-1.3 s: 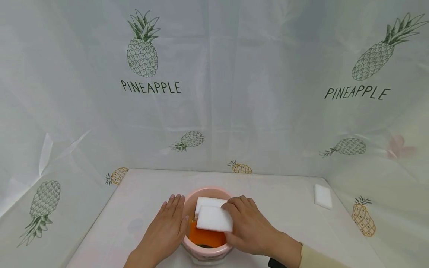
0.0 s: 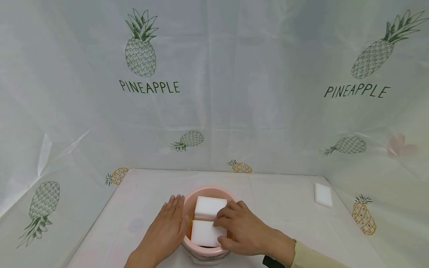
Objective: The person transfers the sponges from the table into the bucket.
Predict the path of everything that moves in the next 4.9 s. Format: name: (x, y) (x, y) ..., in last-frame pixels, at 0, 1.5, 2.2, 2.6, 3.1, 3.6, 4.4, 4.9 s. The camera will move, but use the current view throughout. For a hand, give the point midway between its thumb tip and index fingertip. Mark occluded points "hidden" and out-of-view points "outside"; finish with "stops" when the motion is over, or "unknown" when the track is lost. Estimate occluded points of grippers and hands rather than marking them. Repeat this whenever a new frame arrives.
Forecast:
white rectangular sponge: (323, 195) (323, 195) (323, 195) (325, 193) (323, 192) (323, 192) (315, 188) (305, 186)
right hand: (218, 236) (277, 185) (321, 197) (331, 201) (330, 203) (329, 205) (326, 202) (316, 199)

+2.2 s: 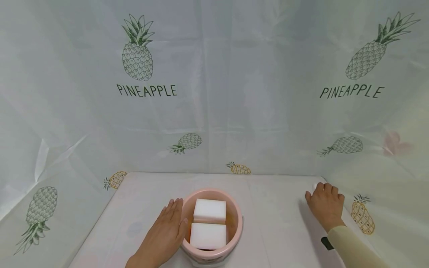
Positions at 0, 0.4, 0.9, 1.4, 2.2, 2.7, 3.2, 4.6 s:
white rectangular sponge: (321, 192) (322, 193) (321, 192) (321, 192) (312, 188) (303, 186) (281, 181) (208, 207)
right hand: (319, 197) (329, 201) (329, 203) (328, 205) (324, 202) (315, 199) (293, 190) (217, 210)

